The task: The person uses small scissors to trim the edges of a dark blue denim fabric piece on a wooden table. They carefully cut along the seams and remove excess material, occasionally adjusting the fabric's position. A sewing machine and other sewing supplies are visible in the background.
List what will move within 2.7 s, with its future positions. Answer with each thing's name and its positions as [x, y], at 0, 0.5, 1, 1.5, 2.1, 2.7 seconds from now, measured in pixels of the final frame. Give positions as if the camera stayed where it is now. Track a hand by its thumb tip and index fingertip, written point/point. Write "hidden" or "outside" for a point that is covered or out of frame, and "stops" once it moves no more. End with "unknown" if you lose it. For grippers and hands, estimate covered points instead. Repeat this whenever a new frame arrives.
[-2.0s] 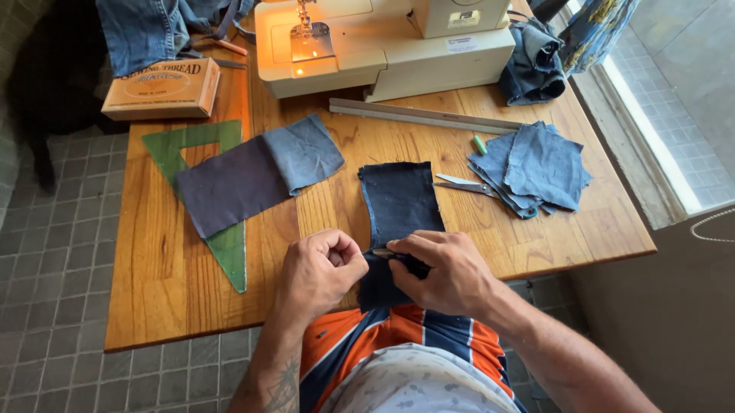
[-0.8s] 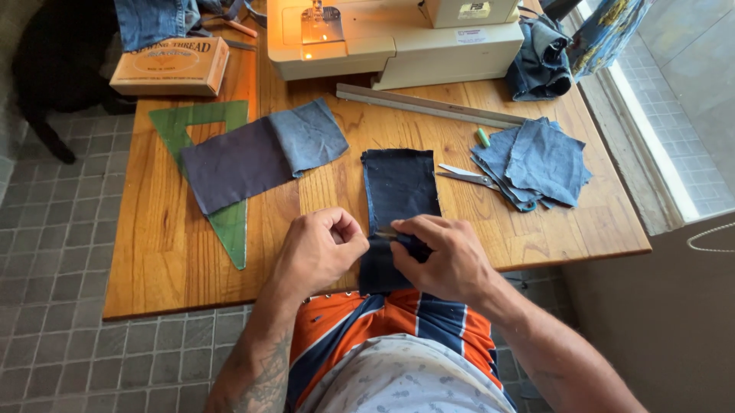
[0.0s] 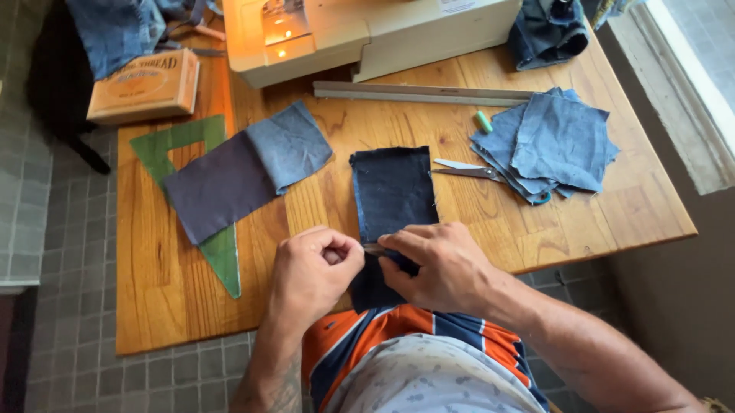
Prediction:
small thread snips: [390, 254] [389, 253] [388, 252] [389, 254] [391, 281] [387, 243]
left hand: [354, 249]/[353, 257] [354, 251]/[357, 255] [354, 248]/[353, 256] [348, 253]/[351, 256] [348, 246]/[347, 251] [352, 238]/[350, 239]
right hand: [382, 262]/[381, 251] [383, 261]/[383, 251] [385, 258]/[384, 251] [380, 260]/[379, 252] [392, 279]/[389, 303] [386, 263]/[394, 216]

